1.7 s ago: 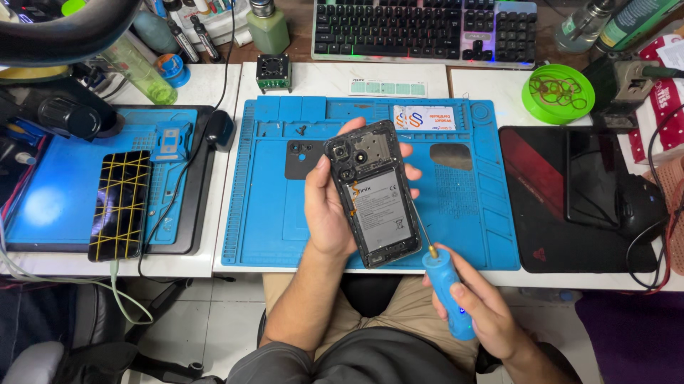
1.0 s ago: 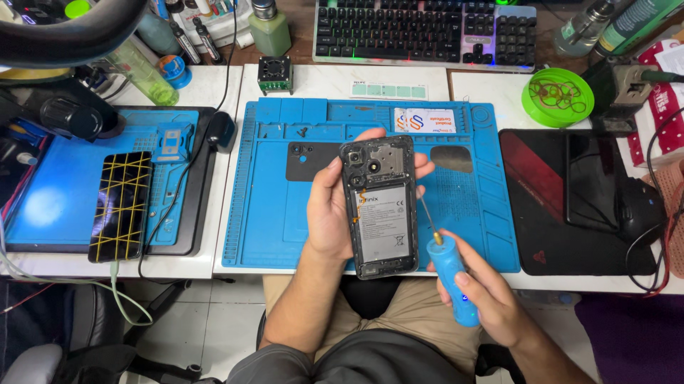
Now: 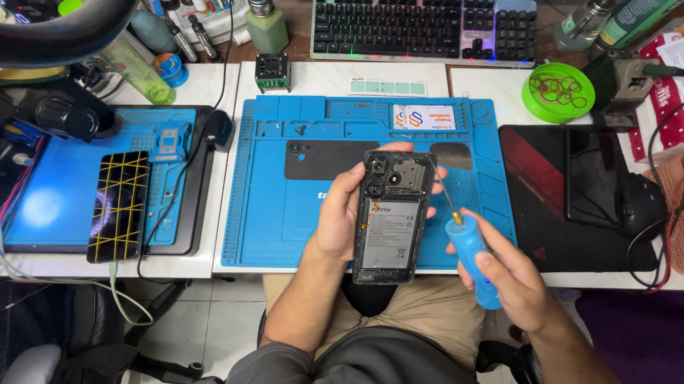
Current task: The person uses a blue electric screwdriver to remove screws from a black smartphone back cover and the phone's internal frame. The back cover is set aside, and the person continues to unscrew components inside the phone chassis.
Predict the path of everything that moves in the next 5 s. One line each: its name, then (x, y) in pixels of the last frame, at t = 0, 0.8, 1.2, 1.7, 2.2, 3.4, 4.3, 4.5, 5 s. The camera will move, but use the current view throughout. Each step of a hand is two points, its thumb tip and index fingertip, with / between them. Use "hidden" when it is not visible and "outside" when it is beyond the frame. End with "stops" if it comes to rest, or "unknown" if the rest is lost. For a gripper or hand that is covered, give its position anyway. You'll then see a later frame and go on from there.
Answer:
opened black smartphone with exposed battery: (391, 218) (389, 218) (388, 221) (376, 225) (382, 234) (390, 236) (391, 235) (381, 232) (378, 201)
blue electric screwdriver: (473, 259) (482, 265) (485, 263) (505, 267) (527, 252) (528, 244) (521, 234) (529, 238) (521, 250)
left hand: (361, 161)/(412, 145) (357, 161)/(410, 145) (360, 161)/(412, 148) (353, 159)/(409, 150) (374, 167)/(427, 170) (382, 167)/(434, 170) (381, 165)/(434, 166) (370, 160)/(423, 160) (322, 172)/(339, 146)
right hand: (481, 255)/(464, 214) (489, 263)/(471, 223) (492, 262)/(474, 222) (508, 274)/(492, 224) (528, 267)/(510, 218) (529, 260)/(512, 208) (522, 250)/(504, 198) (532, 253)/(514, 203) (517, 250)/(508, 208)

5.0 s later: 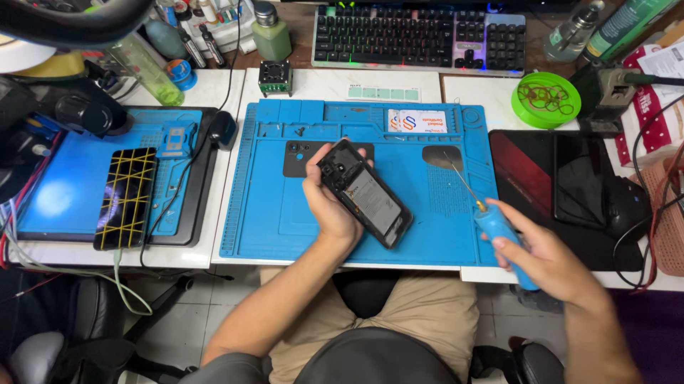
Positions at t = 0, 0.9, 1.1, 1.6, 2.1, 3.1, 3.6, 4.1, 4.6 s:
opened black smartphone with exposed battery: (366, 194) (412, 223) (412, 226) (410, 224) (413, 214) (393, 226) stops
blue electric screwdriver: (503, 243) (460, 244) (467, 243) (466, 241) (468, 236) (493, 247) (486, 260) (471, 263) (466, 262)
left hand: (313, 168)/(330, 144) (379, 167)/(380, 170) (377, 182)/(369, 181) (361, 175)/(348, 179) (359, 181)/(357, 162) (409, 208)/(410, 204) (400, 219)/(407, 184) (403, 233)/(409, 224) (391, 224)/(391, 212)
right hand: (499, 243)/(491, 205) (440, 248)/(448, 203) (448, 247)/(457, 201) (447, 243)/(456, 199) (449, 237)/(461, 194) (480, 245)/(472, 213) (472, 271)/(456, 236) (462, 278)/(445, 241) (461, 279)/(443, 242)

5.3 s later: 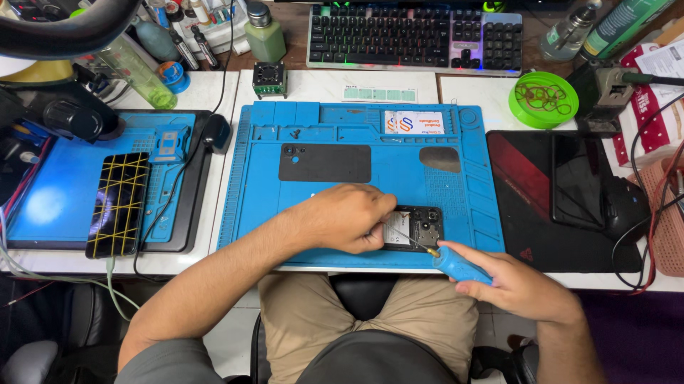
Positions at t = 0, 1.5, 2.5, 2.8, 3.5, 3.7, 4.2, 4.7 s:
blue electric screwdriver: (464, 269) (520, 251) stops
left hand: (376, 229)/(377, 217) (342, 176)/(347, 168) (260, 182)/(271, 172) (254, 177)/(260, 165) (265, 168)/(254, 173) (265, 170)/(260, 171) (260, 172)/(265, 159) (265, 175)/(263, 164)
right hand: (459, 289)/(439, 244) (501, 253)/(494, 215) stops

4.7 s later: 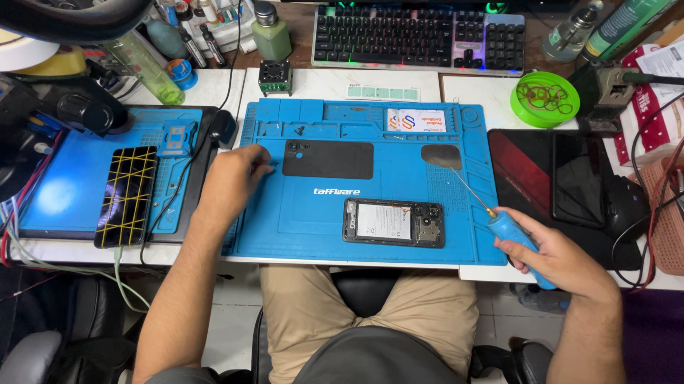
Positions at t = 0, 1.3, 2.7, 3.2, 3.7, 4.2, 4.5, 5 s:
opened black smartphone with exposed battery: (393, 223) (405, 172) (315, 178) (317, 185) (318, 189) (330, 192) (335, 195) (337, 192)
blue electric screwdriver: (518, 246) (481, 203) (432, 278) (435, 280) (435, 280) (435, 268) (432, 265) (442, 264)
left hand: (268, 168)/(266, 157) (372, 217)/(312, 131) (368, 169)/(317, 126) (371, 170)/(316, 129) (374, 175)/(321, 134) (386, 181)/(349, 137) (390, 185)/(355, 141) (393, 185)/(360, 138)
right hand: (503, 247)/(494, 210) (463, 199)/(473, 158) (441, 267)/(414, 237) (445, 266)/(417, 235) (444, 271)/(420, 232) (443, 259)/(423, 220) (439, 258)/(425, 217) (450, 258)/(433, 217)

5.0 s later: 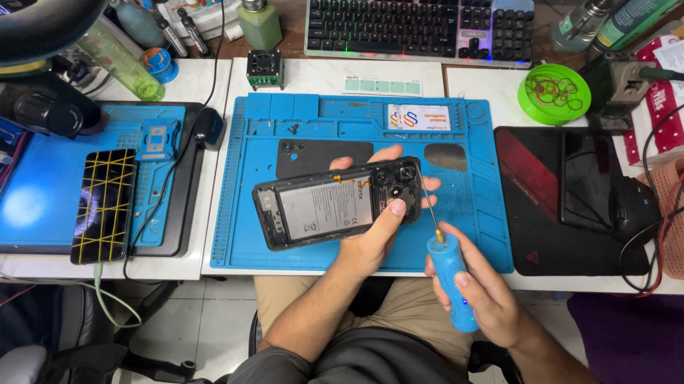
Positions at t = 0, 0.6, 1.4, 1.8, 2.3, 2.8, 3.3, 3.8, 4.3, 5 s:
opened black smartphone with exposed battery: (338, 204) (349, 185) (370, 181) (368, 181) (368, 181) (378, 182) (362, 177) (355, 177) (368, 174) (371, 180)
blue electric screwdriver: (451, 279) (494, 271) (518, 250) (522, 254) (522, 252) (503, 245) (516, 260) (517, 266) (494, 275) (474, 285)
left hand: (401, 202)/(364, 149) (402, 211)/(377, 145) (417, 225)/(407, 154) (414, 224)/(403, 153) (414, 224)/(404, 153) (422, 227)/(417, 158) (411, 218)/(396, 146) (408, 214)/(390, 144) (394, 189)/(398, 155) (402, 188)/(398, 169)
right hand: (460, 275)/(440, 227) (497, 275)/(481, 226) (521, 266)/(498, 214) (525, 269)/(501, 217) (525, 267)/(501, 216) (508, 259)/(485, 206) (517, 270)/(495, 217) (518, 272)/(495, 219) (494, 278)/(473, 229) (472, 282)/(455, 234)

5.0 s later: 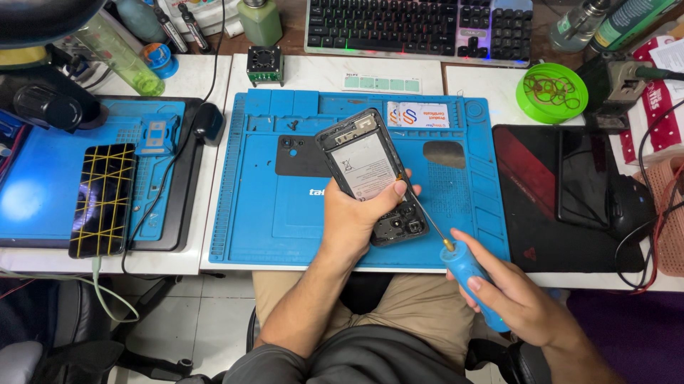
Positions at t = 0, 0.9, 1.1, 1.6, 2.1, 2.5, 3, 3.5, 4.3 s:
opened black smartphone with exposed battery: (372, 177) (380, 183) (381, 183) (385, 187) (389, 188) (380, 187) stops
blue electric screwdriver: (472, 283) (464, 272) (462, 268) (460, 259) (463, 258) (481, 247) (459, 283) (460, 279) (459, 272)
left hand: (403, 186)/(398, 167) (410, 189)/(404, 172) (412, 189)/(407, 177) (416, 190)/(410, 179) (412, 189)/(408, 177) (400, 186)/(398, 172) (404, 188)/(386, 158) (406, 186)/(379, 159) (406, 187)/(378, 160)
right hand: (470, 280)/(454, 233) (464, 271)/(452, 223) (462, 267)/(452, 220) (461, 259)/(453, 212) (463, 257)/(456, 208) (482, 244)/(476, 196) (459, 282)/(447, 233) (458, 278)/(448, 230) (458, 273)/(449, 226)

